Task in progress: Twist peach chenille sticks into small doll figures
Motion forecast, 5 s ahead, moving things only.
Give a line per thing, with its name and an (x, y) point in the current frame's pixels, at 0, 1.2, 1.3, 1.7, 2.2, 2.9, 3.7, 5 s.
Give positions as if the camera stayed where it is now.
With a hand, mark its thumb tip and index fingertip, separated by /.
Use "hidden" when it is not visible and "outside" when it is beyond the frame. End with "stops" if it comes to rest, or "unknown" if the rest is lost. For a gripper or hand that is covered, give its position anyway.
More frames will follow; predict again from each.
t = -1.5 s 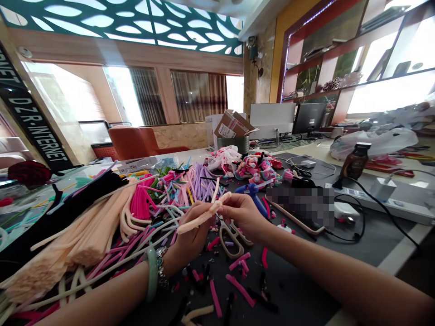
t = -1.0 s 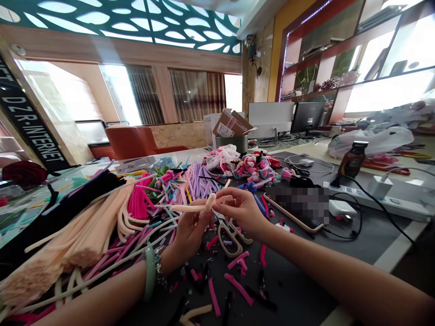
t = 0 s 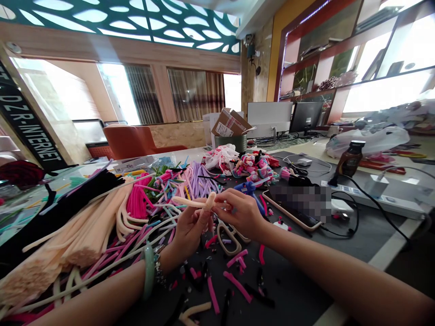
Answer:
left hand: (208, 212)/(212, 202) (209, 213)/(213, 204) (209, 214)/(213, 204) (208, 212)/(212, 203) (209, 212)/(212, 203) (209, 210)/(208, 201) (211, 211)/(212, 224) (215, 210)/(212, 218)
right hand: (215, 208)/(214, 205) (215, 206)/(215, 208) (216, 206)/(216, 208) (215, 209)/(215, 208) (216, 209)/(214, 208) (215, 207)/(215, 208) (215, 211)/(218, 213) (219, 216)/(214, 215)

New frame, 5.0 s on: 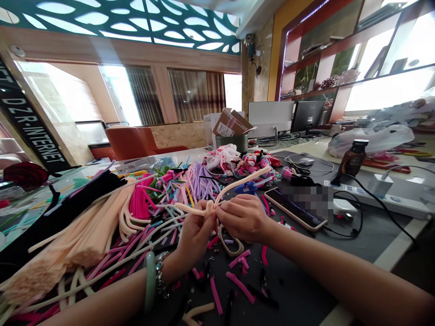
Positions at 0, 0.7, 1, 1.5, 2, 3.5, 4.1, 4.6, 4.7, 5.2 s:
peach chenille stick doll figure: (209, 210) (210, 208) (209, 208) (209, 205) (217, 200) (213, 197) (213, 199) (211, 200) (209, 203) (209, 204)
left hand: (218, 210)/(214, 219) (214, 210)/(214, 213) (213, 208)/(213, 214) (205, 208)/(209, 203) (213, 202)/(213, 224) (221, 212)/(222, 224) (224, 215)/(224, 228) (219, 212)/(222, 225) (222, 214)/(224, 228) (224, 216)/(225, 231)
right hand: (222, 217)/(216, 215) (220, 212)/(213, 213) (218, 212)/(213, 213) (217, 213)/(219, 214) (222, 205)/(224, 208) (222, 200)/(218, 196) (221, 203)/(220, 202) (218, 203)/(219, 204) (218, 206)/(220, 207) (219, 206)/(222, 209)

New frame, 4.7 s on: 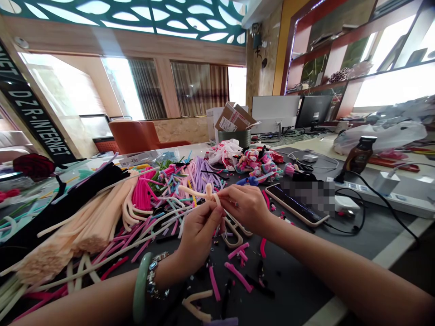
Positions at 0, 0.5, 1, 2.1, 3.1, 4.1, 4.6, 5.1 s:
left hand: (222, 206)/(223, 220) (224, 208)/(224, 223) (215, 199)/(227, 215) (215, 194)/(214, 201) (215, 194)/(216, 197) (215, 194)/(215, 199) (215, 194)/(213, 200) (213, 194)/(211, 197)
right hand: (218, 198)/(220, 200) (219, 199)/(222, 202) (223, 190)/(223, 194) (223, 194)/(214, 194) (221, 193)/(214, 197) (224, 198)/(215, 200) (214, 200)/(218, 201) (213, 200)/(215, 203)

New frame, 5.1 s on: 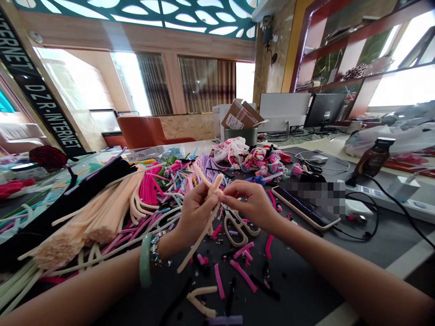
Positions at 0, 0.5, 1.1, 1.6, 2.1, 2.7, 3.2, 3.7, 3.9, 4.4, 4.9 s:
peach chenille stick doll figure: (213, 190) (215, 192) (216, 196) (220, 192) (223, 191) (216, 201) (215, 202) (216, 211) (216, 207) (206, 214) (208, 216)
left hand: (221, 192)/(218, 195) (221, 197)/(215, 201) (226, 200)/(221, 203) (231, 191)/(223, 202) (218, 191)/(219, 204) (221, 208)/(221, 222) (219, 216)/(212, 223) (221, 222)/(222, 225) (222, 206)/(221, 213) (213, 204)/(206, 207) (213, 231)/(206, 219)
right hand: (220, 198)/(222, 201) (221, 200)/(225, 207) (226, 203)/(227, 202) (228, 200)/(227, 201) (231, 197)/(228, 198) (224, 206)/(222, 202) (223, 207)/(223, 207) (222, 209)/(221, 211) (222, 207)/(221, 209) (221, 212)/(220, 214) (220, 223)/(223, 227)

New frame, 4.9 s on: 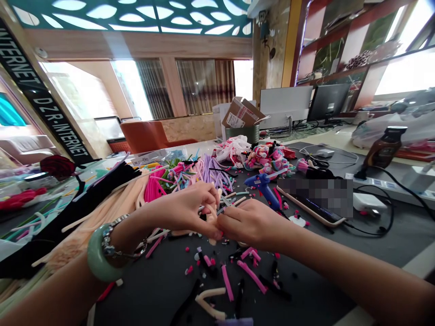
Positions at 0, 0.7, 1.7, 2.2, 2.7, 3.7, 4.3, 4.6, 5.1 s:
peach chenille stick doll figure: (212, 217) (224, 214) (236, 173) (228, 187) (235, 173) (229, 187) stops
left hand: (218, 232)/(211, 220) (217, 199)/(223, 199) (234, 207)/(233, 207) (252, 221)/(250, 242) (205, 194)/(214, 266) (234, 190)/(233, 195) (233, 189)/(230, 196) (232, 190)/(229, 193) (229, 189)/(230, 193)
right hand: (225, 223)/(228, 228) (227, 204)/(229, 213) (244, 169)/(240, 176) (234, 183)/(235, 192) (242, 170)/(240, 178) (233, 188)/(235, 196) (234, 190)/(233, 199) stops

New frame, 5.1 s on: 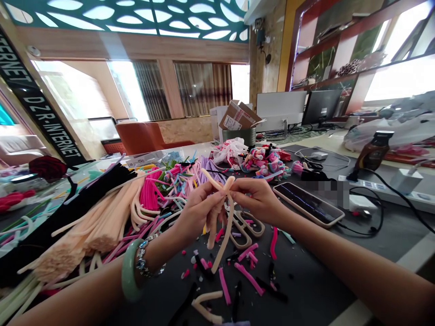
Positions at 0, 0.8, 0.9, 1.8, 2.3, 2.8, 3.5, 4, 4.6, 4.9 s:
left hand: (227, 191)/(228, 194) (229, 193)/(217, 195) (229, 192)/(218, 194) (230, 192)/(222, 196) (228, 197)/(225, 198) (226, 193)/(226, 197) (231, 194)/(229, 195) (230, 194)/(225, 203) (231, 197)/(231, 202) (233, 198)/(230, 205)
right hand: (231, 193)/(231, 203) (229, 194)/(230, 205) (229, 193)/(230, 204) (226, 195)/(228, 204) (225, 205)/(234, 208) (229, 206)/(229, 207) (228, 194)/(227, 198) (227, 193)/(229, 197) (231, 193)/(230, 198) (231, 197)/(228, 201)

